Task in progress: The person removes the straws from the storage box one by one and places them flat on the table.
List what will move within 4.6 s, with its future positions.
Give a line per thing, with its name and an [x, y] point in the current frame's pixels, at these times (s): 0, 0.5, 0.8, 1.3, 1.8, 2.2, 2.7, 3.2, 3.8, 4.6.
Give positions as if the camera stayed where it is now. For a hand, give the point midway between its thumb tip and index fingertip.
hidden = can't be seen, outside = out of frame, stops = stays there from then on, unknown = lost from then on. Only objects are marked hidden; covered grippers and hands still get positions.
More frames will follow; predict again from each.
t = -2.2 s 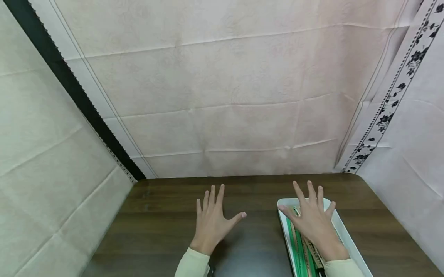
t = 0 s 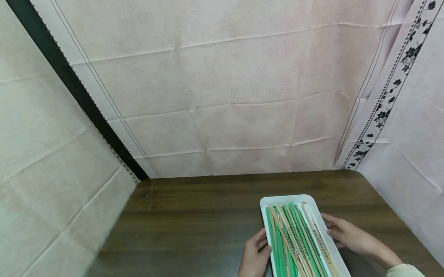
white plastic storage tray: [300, 242] [282, 242] [272, 243] [262, 241] [262, 241] [259, 240] [256, 237] stops
left hand: [268, 237] [249, 234] [238, 234] [229, 234] [228, 234] [225, 234] [224, 231] stops
right hand: [322, 222] [304, 224] [293, 224] [283, 225] [284, 226] [281, 228] [279, 227] [279, 230] [275, 211] [275, 216]

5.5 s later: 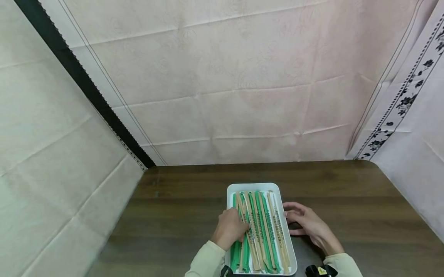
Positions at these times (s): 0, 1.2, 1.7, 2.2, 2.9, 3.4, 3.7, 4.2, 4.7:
brown paper-wrapped straw: hidden hidden hidden [248, 225] [233, 217] [199, 224] [196, 228] stops
left hand: [244, 228] [251, 214] [248, 213] [251, 215] [234, 201] [201, 211] [198, 214] [213, 194] [255, 206]

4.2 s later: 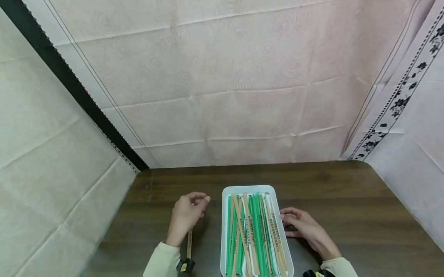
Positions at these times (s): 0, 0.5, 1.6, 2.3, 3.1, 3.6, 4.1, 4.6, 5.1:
green paper-wrapped straw: hidden hidden [256, 234] [241, 221] [198, 230] stops
left hand: [208, 198] [251, 210] [254, 213] [241, 195] [196, 210] [196, 207] [222, 197] [236, 212] [234, 214]

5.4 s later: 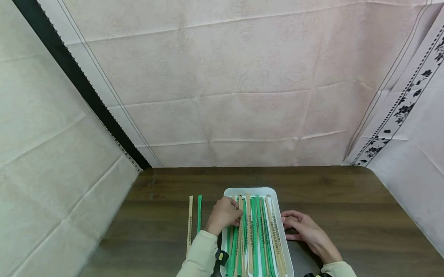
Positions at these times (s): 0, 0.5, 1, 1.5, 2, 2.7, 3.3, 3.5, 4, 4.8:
brown paper-wrapped straw: [189, 232] [189, 232] [189, 232] [189, 232] [196, 231] [200, 230] [204, 225] stops
green paper-wrapped straw: [199, 229] [199, 229] [199, 229] [199, 229] [199, 232] [204, 230] [207, 223] stops
brown paper-wrapped straw: [241, 235] [213, 224] [181, 228] [185, 233] [193, 231] [197, 230] [201, 226] stops
brown paper-wrapped straw: [250, 232] [250, 232] [250, 232] [250, 232] [250, 232] [250, 232] [250, 232] [250, 232] [249, 233] [226, 215]
left hand: [238, 212] [217, 198] [182, 205] [184, 210] [192, 209] [204, 200] [245, 207] [246, 212] [244, 213] [227, 193]

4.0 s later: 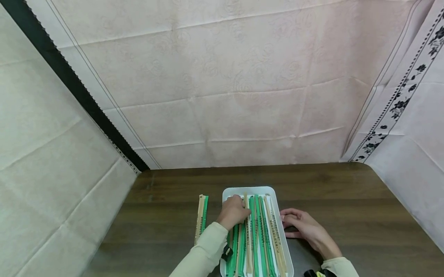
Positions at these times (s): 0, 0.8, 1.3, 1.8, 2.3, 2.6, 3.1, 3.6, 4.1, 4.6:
brown paper-wrapped straw: [248, 232] [224, 215] [188, 227] [188, 232] [191, 231] stops
green paper-wrapped straw: hidden hidden [258, 234] [258, 234] [258, 234] [258, 234] [258, 234] [259, 234] [258, 232] [236, 223]
left hand: [243, 213] [225, 193] [191, 206] [192, 212] [193, 210] [203, 200] [243, 200] [254, 208] [252, 206] [234, 190]

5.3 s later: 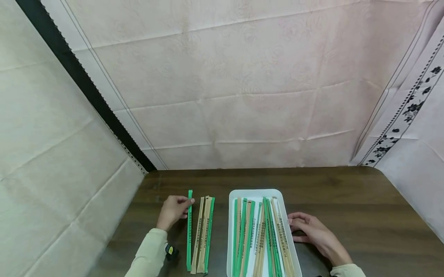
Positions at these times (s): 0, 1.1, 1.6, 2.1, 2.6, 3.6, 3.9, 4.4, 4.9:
green paper-wrapped straw: [189, 230] [197, 233] [203, 228] stops
green paper-wrapped straw: [268, 237] [268, 237] [268, 237] [268, 237] [268, 237] [261, 237] [246, 225] [201, 221] [190, 233]
left hand: [192, 201] [196, 209] [208, 196] [251, 197] [264, 208] [258, 205] [245, 190] [202, 190] [189, 204]

